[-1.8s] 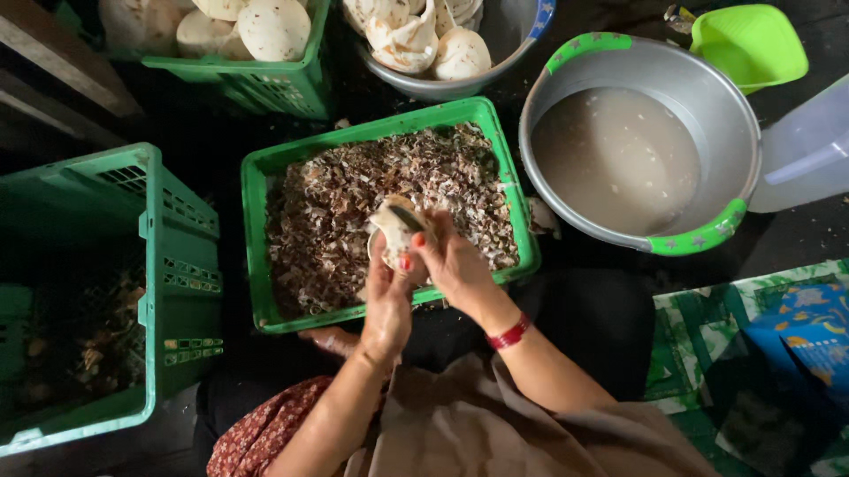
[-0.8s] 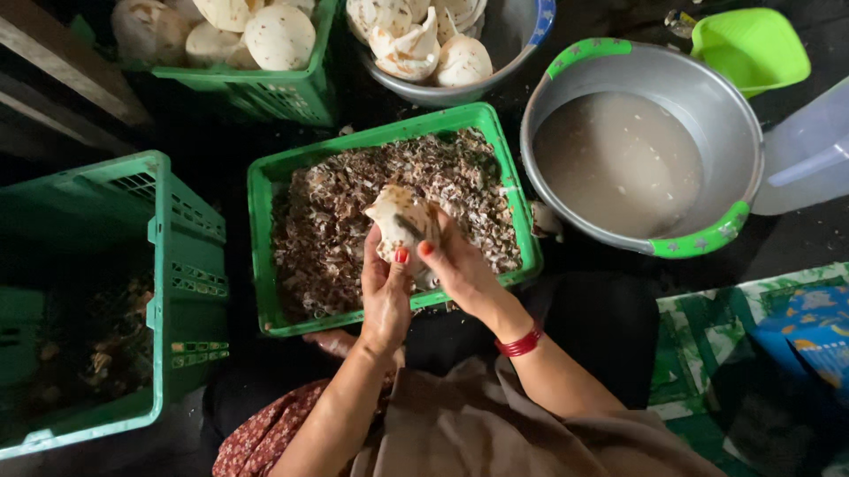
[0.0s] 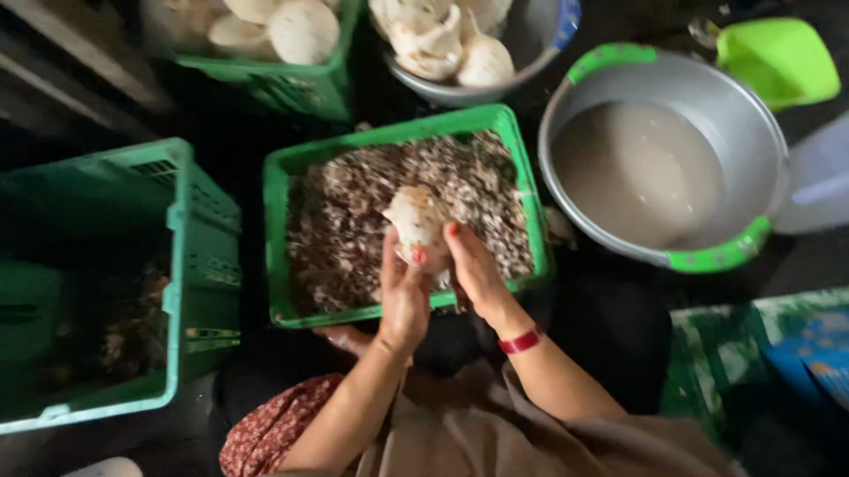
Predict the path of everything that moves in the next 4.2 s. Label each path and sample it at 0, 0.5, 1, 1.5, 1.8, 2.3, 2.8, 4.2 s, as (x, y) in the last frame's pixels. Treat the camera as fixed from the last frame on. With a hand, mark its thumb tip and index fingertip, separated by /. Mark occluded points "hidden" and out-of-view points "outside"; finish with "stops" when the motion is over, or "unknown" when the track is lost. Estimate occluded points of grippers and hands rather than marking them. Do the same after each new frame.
dark-bladed knife: (455, 272) (508, 233) (495, 214) (594, 181) (684, 197) (676, 200) (504, 224) (455, 241)
large brown-speckled coconut piece: (418, 228) (381, 200) outside (248, 23) stops
angular white coconut piece: (558, 225) (558, 225) (558, 225) (558, 225) (558, 225) (519, 221) (456, 216) (435, 223)
left hand: (419, 252)/(397, 227) (373, 206)/(367, 201) (246, 28)/(194, 10) (349, 109)/(345, 83) (530, 246)/(541, 226) (544, 223)/(546, 219) (430, 205)/(446, 197) (433, 236)/(435, 224)
right hand: (433, 208)/(429, 212) (530, 184)/(482, 205) (501, 183)/(471, 202) (631, 152)/(568, 158) (750, 186)/(690, 154) (739, 181)/(676, 156) (487, 198)/(486, 205) (441, 245)/(451, 218)

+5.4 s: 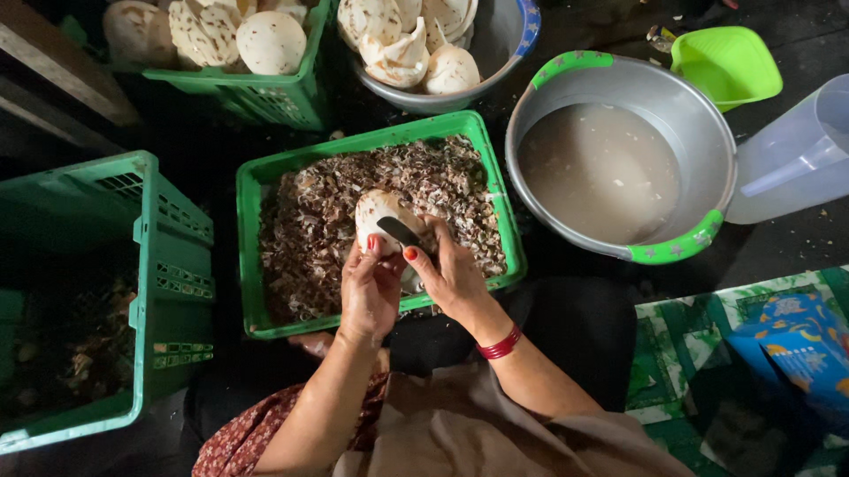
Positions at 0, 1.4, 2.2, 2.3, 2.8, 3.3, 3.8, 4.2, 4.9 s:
dark-bladed knife: (414, 242) (416, 256) (420, 256) (419, 259) (427, 249) (406, 251) (403, 247) (424, 226) (415, 227)
angular white coconut piece: (386, 224) (399, 251) (401, 267) (400, 266) (401, 276) (375, 244) (378, 247) (394, 254) (384, 249)
left hand: (373, 238)/(377, 226) (389, 261)/(397, 244) (390, 274)/(395, 253) (392, 275)/(398, 253) (394, 265)/(398, 257) (382, 247)/(373, 229) (401, 253)/(384, 239) (415, 266)/(395, 244) (404, 252)/(387, 238)
right hand: (401, 250)/(415, 223) (405, 269)/(406, 215) (403, 267)/(396, 219) (404, 272)/(397, 222) (409, 268)/(415, 256) (403, 262)/(399, 230) (399, 257)/(409, 235) (412, 228)/(412, 248) (412, 237)/(418, 247)

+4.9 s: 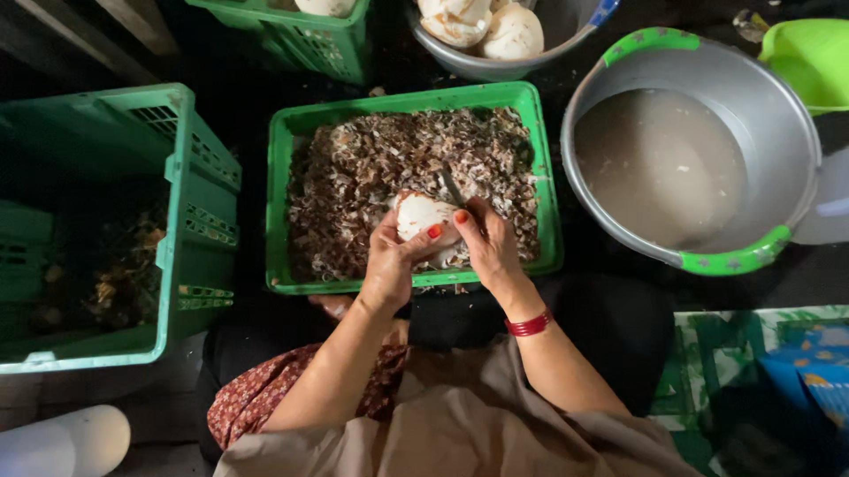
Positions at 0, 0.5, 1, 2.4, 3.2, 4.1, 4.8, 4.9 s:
dark-bladed knife: (459, 201) (435, 231) (445, 236) (456, 213) (486, 223) (459, 206) (453, 201) (463, 197)
angular white coconut piece: (426, 221) (396, 209) (422, 211) (421, 216) (432, 228) (427, 224) stops
left hand: (446, 227)/(428, 210) (407, 215)/(389, 195) (424, 224)/(419, 210) (436, 224)/(428, 212) (448, 233)/(437, 214) (449, 234)/(436, 217) (449, 245)/(437, 223) (453, 243)/(439, 222)
right hand: (455, 212)/(458, 223) (432, 242)/(422, 215) (428, 241)/(454, 174) (445, 229)/(452, 212) (491, 194)/(471, 238) (455, 211)/(462, 210) (445, 206)/(452, 218) (460, 202)/(465, 209)

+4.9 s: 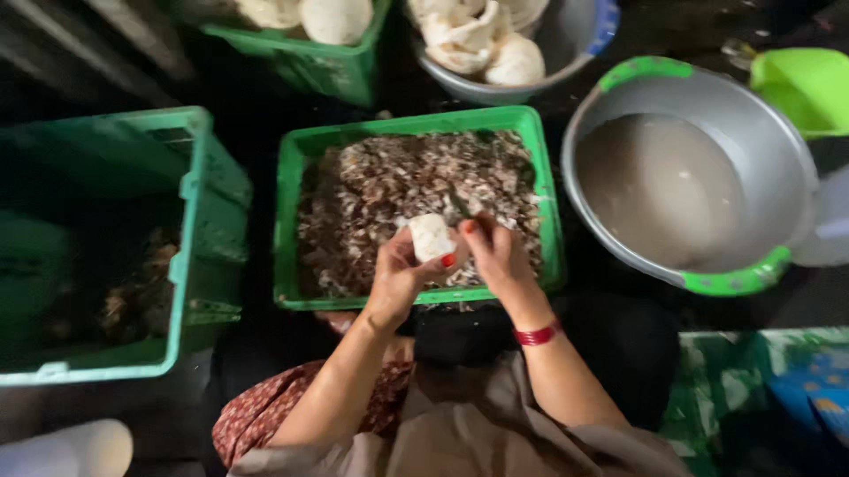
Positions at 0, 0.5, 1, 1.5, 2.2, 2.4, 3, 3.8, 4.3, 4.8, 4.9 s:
dark-bladed knife: (466, 216) (448, 239) (447, 236) (485, 248) (458, 223) (475, 233) (473, 215) (456, 221) (479, 206) (497, 193) (497, 193)
angular white coconut piece: (432, 238) (426, 236) (425, 240) (435, 237) (432, 239) (427, 234) (436, 237) (426, 240) (368, 134) outside (541, 3)
left hand: (456, 260)/(442, 240) (447, 256)/(436, 239) (450, 247)/(439, 238) (460, 245)/(446, 231) (450, 250)/(441, 235) (444, 241)/(435, 229) (458, 247)/(445, 237) (435, 238)/(431, 237) (378, 126)/(370, 123) (535, 6)/outside outside
right hand: (463, 221)/(467, 227) (446, 248)/(447, 226) (441, 244)/(449, 224) (493, 211)/(454, 227) (455, 230)/(458, 237) (466, 230)/(463, 223) (469, 220)/(471, 215) (450, 224)/(455, 236) (506, 201)/(510, 207) (494, 205)/(491, 216) (491, 202)/(489, 214)

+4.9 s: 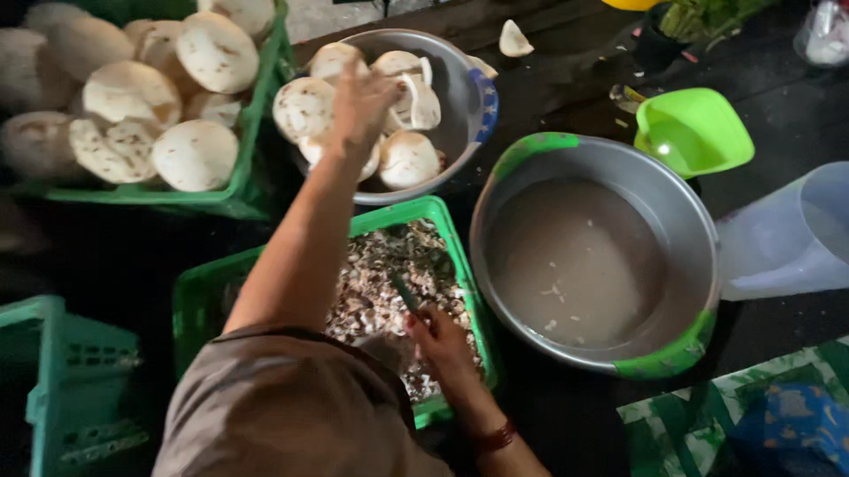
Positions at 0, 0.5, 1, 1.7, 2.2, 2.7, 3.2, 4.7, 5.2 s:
dark-bladed knife: (413, 305) (427, 319) (437, 313) (414, 363) (303, 397) (320, 415) (368, 393) (325, 420) (331, 415)
angular white coconut piece: (415, 103) (424, 141) (424, 141) hidden hidden hidden hidden hidden hidden
rounded white coconut piece: (399, 68) (394, 77) (406, 90) (352, 312) (310, 374) (322, 378) (321, 375) (313, 374) (322, 368)
left hand: (404, 83)/(364, 49) (402, 112)/(432, 86) (390, 72)/(395, 76) (350, 335)/(344, 319) (323, 422)/(309, 392) (332, 428)/(320, 404) (307, 412)/(302, 390) (303, 400)/(299, 392) (312, 399)/(305, 389)
right hand: (408, 318)/(410, 329) (422, 332)/(414, 331) (430, 315)/(415, 320) (409, 338)/(390, 318) (282, 423)/(318, 362) (302, 439)/(326, 384) (350, 417)/(349, 359) (313, 447)/(322, 386) (317, 443)/(337, 394)

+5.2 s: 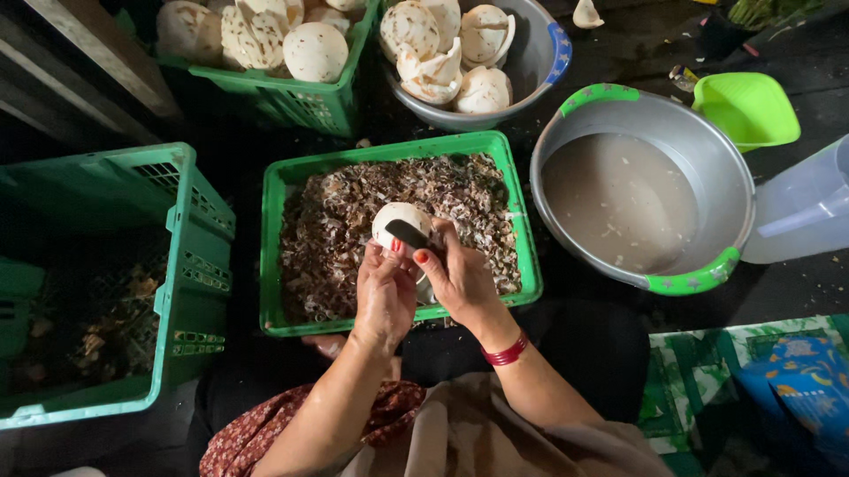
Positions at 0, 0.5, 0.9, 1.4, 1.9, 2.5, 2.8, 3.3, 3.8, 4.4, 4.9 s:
dark-bladed knife: (421, 241) (454, 226) (423, 230) (442, 213) (407, 255) (431, 230) (463, 238) hidden hidden (616, 223) (644, 203)
rounded white coconut piece: (401, 229) (413, 228) (411, 247) (426, 248) (415, 237) (424, 254) (366, 234) (341, 260) (344, 261) (344, 260) (358, 269)
left hand: (397, 242)/(390, 236) (422, 249)/(407, 230) (429, 265)/(415, 246) (436, 270)/(422, 254) (421, 266)/(411, 260) (436, 273)/(426, 261) (382, 244)/(370, 242) (346, 260)/(338, 262) (349, 262)/(340, 266) (348, 261)/(340, 264) (362, 273)/(356, 273)
right hand: (411, 253)/(423, 233) (448, 228)/(436, 220) (421, 236)/(414, 210) (445, 223)/(437, 238) (402, 268)/(417, 211) (438, 229)/(424, 233) (489, 238)/(477, 215) (596, 191)/(600, 194) (611, 200)/(607, 193) (631, 221)/(632, 220) (617, 175)/(647, 202)

